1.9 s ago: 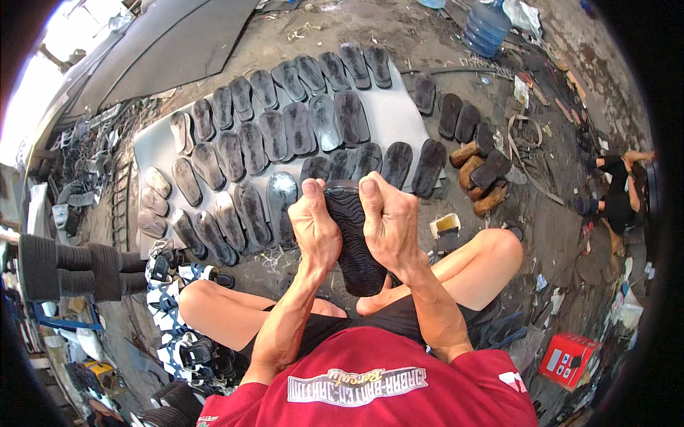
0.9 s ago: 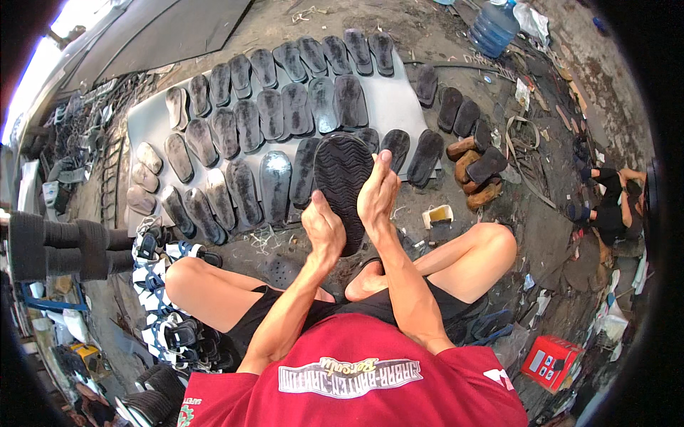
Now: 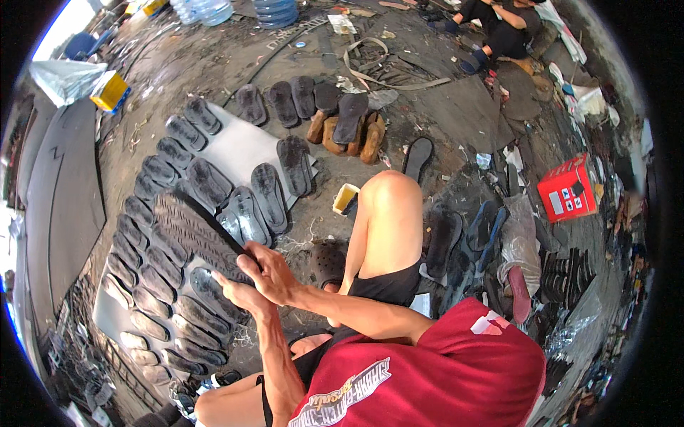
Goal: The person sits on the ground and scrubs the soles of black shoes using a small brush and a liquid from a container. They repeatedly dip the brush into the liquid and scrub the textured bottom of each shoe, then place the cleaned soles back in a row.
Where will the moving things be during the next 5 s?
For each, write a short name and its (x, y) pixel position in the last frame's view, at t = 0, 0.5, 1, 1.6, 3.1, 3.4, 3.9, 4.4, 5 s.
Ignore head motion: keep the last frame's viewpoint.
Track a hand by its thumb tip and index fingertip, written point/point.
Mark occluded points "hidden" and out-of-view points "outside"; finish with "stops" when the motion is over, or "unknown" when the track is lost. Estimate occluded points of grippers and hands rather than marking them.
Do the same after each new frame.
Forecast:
black treaded sandal sole: (201, 235) (464, 76) (414, 149) stops
thin black wavy-tread outsole: (210, 183) (210, 183) (210, 183) (210, 183) (243, 282) (233, 268) (257, 210) (246, 247) (207, 326)
smooth black foam sole: hidden hidden hidden hidden (225, 289) (211, 297) (200, 324) (212, 328) (197, 354)
left hand: (219, 266)/(235, 260) (280, 234)/(291, 244) (253, 272)/(263, 277) (240, 281)/(247, 286) (263, 291)/(208, 269) (190, 268)/(176, 259) (136, 317)/(155, 275) (155, 333)/(149, 303) (152, 361)/(143, 308)
right hand: (239, 258)/(243, 249) (435, 100)/(464, 88) (403, 165)/(421, 155) (238, 162)/(239, 148) (258, 259)/(242, 258) (252, 293)/(232, 260) (261, 192)/(258, 187) (241, 218)/(215, 258) (245, 369)/(205, 335)

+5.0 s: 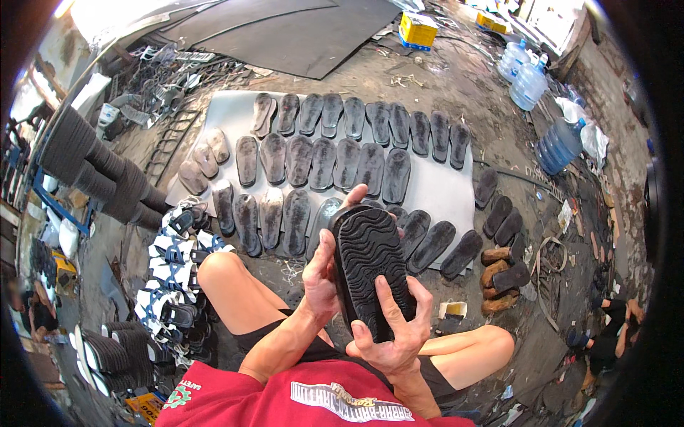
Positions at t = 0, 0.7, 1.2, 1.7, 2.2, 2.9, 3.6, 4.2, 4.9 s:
thin black wavy-tread outsole: (374, 272) (376, 274) (376, 273) (359, 266) (393, 292) (404, 315) (392, 331) (383, 327) (392, 270)
smooth black foam sole: (348, 275) (351, 279) (359, 277) (348, 267) (386, 282) (402, 312) (394, 328) (386, 325) (394, 271)
left hand: (314, 226)/(353, 192) (330, 234)/(370, 195) (355, 234)/(378, 204) (332, 235)/(345, 186) (324, 242)/(385, 256) (381, 293)/(413, 324) (381, 287)/(432, 288) (387, 278)/(400, 282) (378, 222)/(380, 244)
right hand: (351, 325)/(378, 279) (352, 319)/(377, 276) (354, 318)/(377, 273) (390, 301)/(400, 268) (447, 250)/(443, 242) (428, 273)/(439, 253) (414, 313)/(432, 296) (413, 289)/(415, 285) (428, 211)/(414, 232)

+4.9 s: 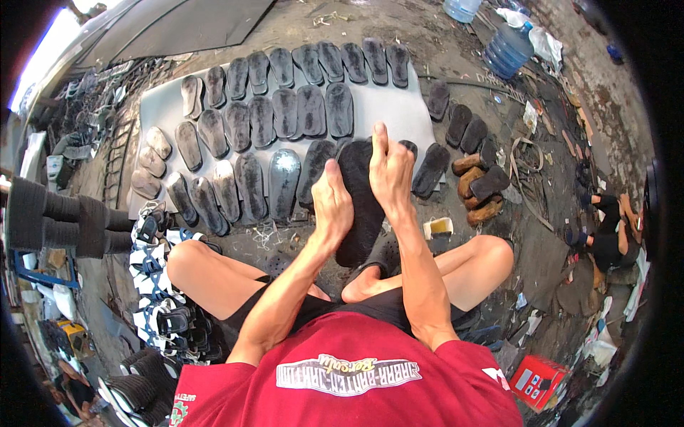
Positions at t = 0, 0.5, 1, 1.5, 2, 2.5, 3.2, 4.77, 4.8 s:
thin black wavy-tread outsole: (360, 201) (351, 174) (328, 145) (441, 154) hidden hidden hidden hidden hidden
smooth black foam sole: (360, 201) (351, 174) (328, 145) (443, 157) hidden hidden hidden hidden hidden
thin black wavy-tread outsole: (339, 110) (339, 110) (339, 110) (339, 110) (339, 110) (339, 110) (339, 110) (324, 190) (332, 193)
left hand: (326, 154)/(339, 177) (319, 159)/(336, 188) (311, 176)/(334, 186) (402, 178)/(411, 191) (362, 219)/(359, 231) (296, 172)/(290, 175) (287, 174)/(285, 174) (300, 221)/(311, 178) (292, 218)/(311, 176)
right hand: (377, 127)/(371, 155) (380, 165)/(373, 188) (368, 180)/(360, 194) (445, 202)/(452, 173) (500, 256)/(513, 263) (497, 162)/(499, 158) (353, 126)/(371, 124) (335, 236)/(332, 180) (347, 221)/(343, 175)

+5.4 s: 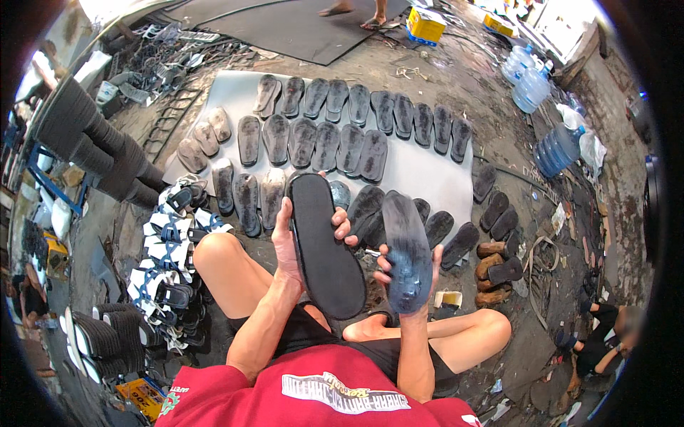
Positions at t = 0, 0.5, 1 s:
thin black wavy-tread outsole: (407, 252) (387, 243) (356, 260)
smooth black foam sole: (325, 247) (323, 256) (326, 268)
left hand: (282, 200)/(327, 182) (271, 202)/(314, 172) (298, 221)/(350, 180)
right hand: (439, 246)/(396, 238) (392, 295)/(393, 239) (339, 319)/(360, 270)

